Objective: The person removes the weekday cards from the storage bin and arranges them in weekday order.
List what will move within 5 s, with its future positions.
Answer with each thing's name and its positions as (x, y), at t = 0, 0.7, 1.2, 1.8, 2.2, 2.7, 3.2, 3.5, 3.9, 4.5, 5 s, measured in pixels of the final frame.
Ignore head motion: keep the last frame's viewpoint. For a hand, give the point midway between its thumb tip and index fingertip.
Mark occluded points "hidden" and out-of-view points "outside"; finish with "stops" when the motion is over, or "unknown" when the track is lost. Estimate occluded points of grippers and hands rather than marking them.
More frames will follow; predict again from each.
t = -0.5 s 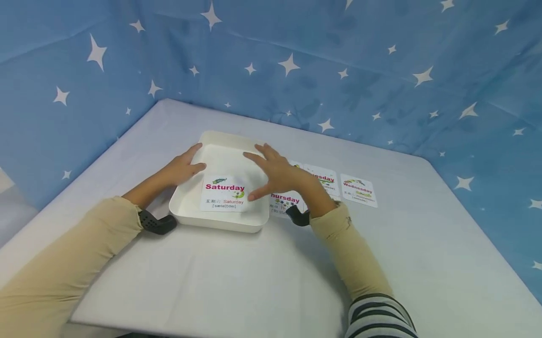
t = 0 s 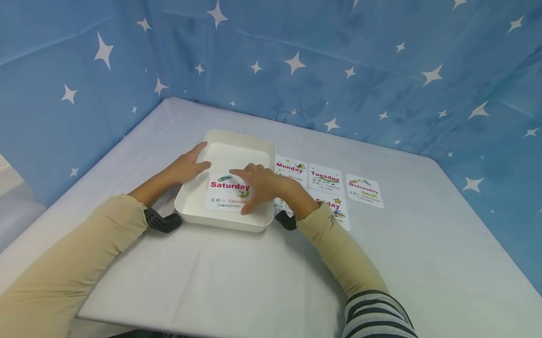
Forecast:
Saturday flashcard: (229, 192) (228, 193) (230, 193) (244, 180) (285, 181) (349, 203) (375, 218) stops
right hand: (239, 192) (238, 196) (239, 192) (255, 183) (299, 190) (363, 212) (388, 228) (386, 230) (385, 228) (360, 193) (248, 190)

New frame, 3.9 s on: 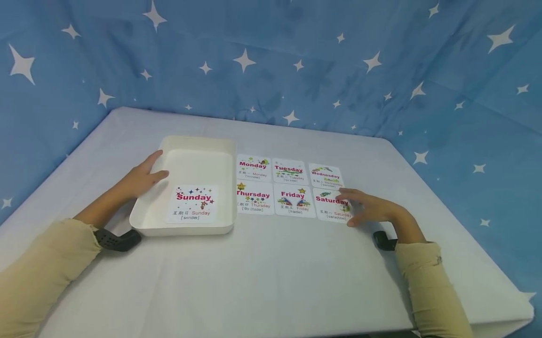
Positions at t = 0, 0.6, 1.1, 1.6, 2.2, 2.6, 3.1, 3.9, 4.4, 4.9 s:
Sunday flashcard: (192, 204) (192, 204) (192, 204) (189, 206) (186, 204) (184, 200) (178, 195) (179, 204) (184, 205) (270, 203)
right hand: (346, 210) (320, 181) (208, 192) (203, 203) (199, 205) (196, 198) (190, 190) (189, 200) (198, 183) (284, 186)

